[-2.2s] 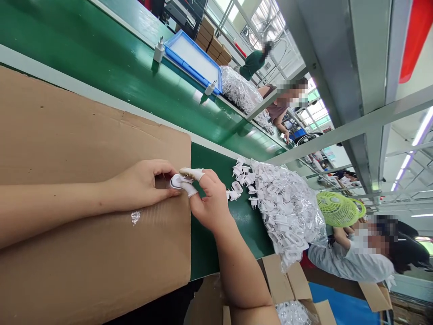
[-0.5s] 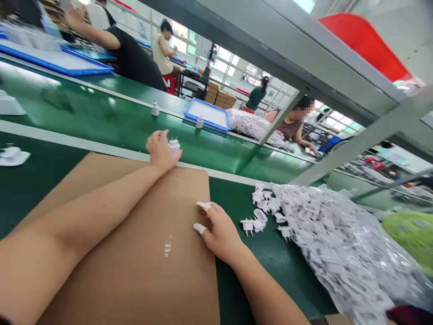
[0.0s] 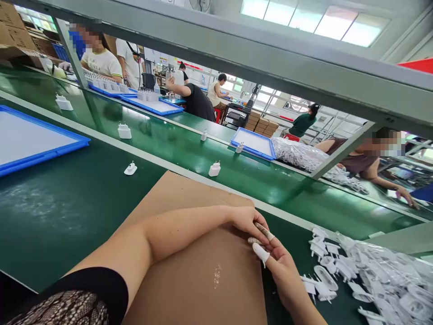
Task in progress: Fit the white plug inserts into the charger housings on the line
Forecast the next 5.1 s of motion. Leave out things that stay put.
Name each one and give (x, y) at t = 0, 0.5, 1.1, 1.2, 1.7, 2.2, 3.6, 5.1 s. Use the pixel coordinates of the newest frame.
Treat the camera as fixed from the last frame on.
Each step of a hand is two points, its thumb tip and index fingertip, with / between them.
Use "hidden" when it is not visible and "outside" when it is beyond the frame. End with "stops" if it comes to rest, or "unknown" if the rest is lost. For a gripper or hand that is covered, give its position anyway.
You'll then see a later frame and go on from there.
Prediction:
left hand: (269, 249)/(269, 239) (269, 246)/(268, 241) (269, 223)/(271, 223) (269, 223)/(268, 222) (270, 236)/(268, 230) (274, 240)/(272, 236) (278, 234)/(275, 224) (273, 245)/(275, 236)
right hand: (253, 245)/(253, 230) (250, 246)/(250, 240) (274, 237)/(269, 223) (277, 238)/(272, 223) (279, 233)/(271, 223) (300, 228)/(277, 226) (310, 231)/(273, 223) (299, 227)/(257, 235)

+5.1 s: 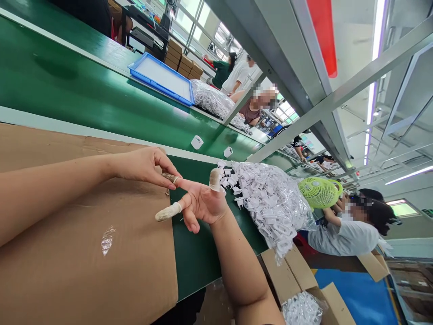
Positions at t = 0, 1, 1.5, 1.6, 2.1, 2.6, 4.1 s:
white charger housing: (197, 143) (180, 134) (169, 165) (160, 188) (143, 218) (140, 215) (136, 217)
white plug insert: hidden (206, 166) (190, 169) (187, 174) (171, 189) (154, 202) (150, 205)
left hand: (174, 188)/(180, 180) (189, 143)/(170, 126) (167, 170)/(172, 154) (153, 193)/(165, 176) (147, 223)/(149, 215) (152, 219)/(148, 215) (151, 217)/(154, 209)
right hand: (199, 164)/(161, 185) (211, 166)/(207, 159) (193, 173)/(195, 165) (187, 178)/(189, 168) (177, 195)/(172, 188) (162, 202)/(157, 195) (157, 208)/(154, 200)

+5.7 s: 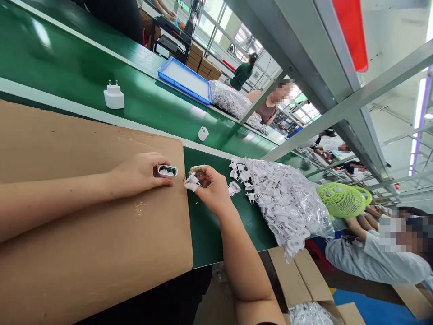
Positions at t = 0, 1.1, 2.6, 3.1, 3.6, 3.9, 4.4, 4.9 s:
white charger housing: hidden (168, 177) hidden (179, 121) (168, 115) stops
white plug insert: (191, 181) (173, 168) hidden (181, 115) (171, 107) stops
white charger housing: (203, 134) (203, 134) (203, 134) (203, 134) (179, 122) (157, 112) (175, 176) (168, 176)
white plug insert: hidden hidden hidden (236, 175) (215, 169) (202, 166) (190, 173) (172, 176)
right hand: (188, 186)/(191, 171) (185, 174)/(184, 165) (201, 168)/(215, 150) (234, 179)/(232, 170) (201, 169)/(210, 162) (202, 167)/(202, 161) (191, 174)/(193, 165) (187, 184)/(175, 173)

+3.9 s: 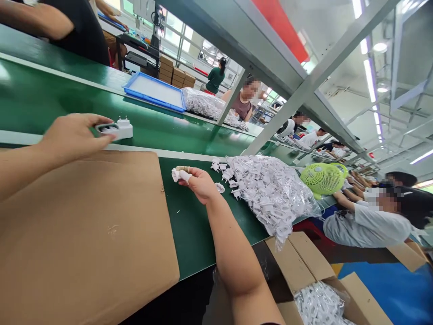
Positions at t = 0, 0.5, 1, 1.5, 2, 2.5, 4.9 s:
white charger housing: (107, 131) (133, 190) (125, 190) (111, 191) (123, 192) (125, 204) (25, 101)
white plug insert: (177, 174) (147, 182) (112, 183) (99, 187) (128, 188) (136, 192) (19, 87)
left hand: (115, 139)/(108, 127) (153, 202)/(154, 186) (151, 201)/(149, 198) (150, 200)/(144, 201) (151, 199)/(144, 196) (150, 200)/(153, 187) unknown
right hand: (174, 176)/(177, 170) (165, 185)/(166, 176) (162, 196)/(147, 187) (162, 197)/(144, 190) (161, 196)/(147, 191) (155, 192)/(155, 171) (187, 175)/(187, 164)

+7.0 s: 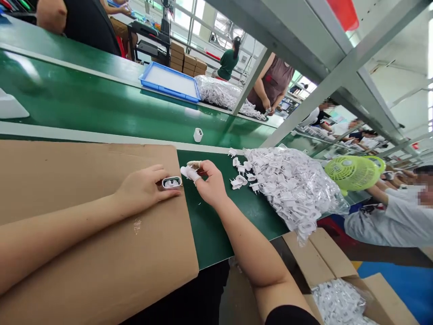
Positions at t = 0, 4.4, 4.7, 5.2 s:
white charger housing: (171, 182) (178, 124) (151, 124) (151, 124)
white plug insert: (186, 172) (175, 118) (149, 116) (149, 116)
white charger housing: (198, 135) (198, 135) (73, 107) (168, 176)
white plug insert: hidden (216, 161) (206, 165) (188, 171)
left hand: (181, 189)/(170, 184) (170, 121)/(162, 107) (99, 104)/(52, 95) (168, 175)/(168, 166)
right hand: (189, 171)/(187, 166) (213, 161)/(215, 160) (206, 165)/(208, 165) (191, 172)/(189, 168)

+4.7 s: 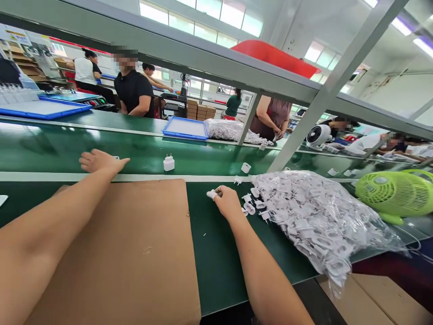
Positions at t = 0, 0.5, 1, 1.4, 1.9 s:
white charger housing: (116, 160) (175, 206) (177, 211) stops
white plug insert: (212, 194) (193, 201) (190, 201) (199, 205) (176, 210)
left hand: (132, 154)/(106, 153) (176, 205)/(177, 197) unknown
right hand: (212, 194)/(214, 194) (194, 202)/(194, 197) (189, 204)/(193, 197) (199, 207)/(198, 200) (188, 212)/(178, 207)

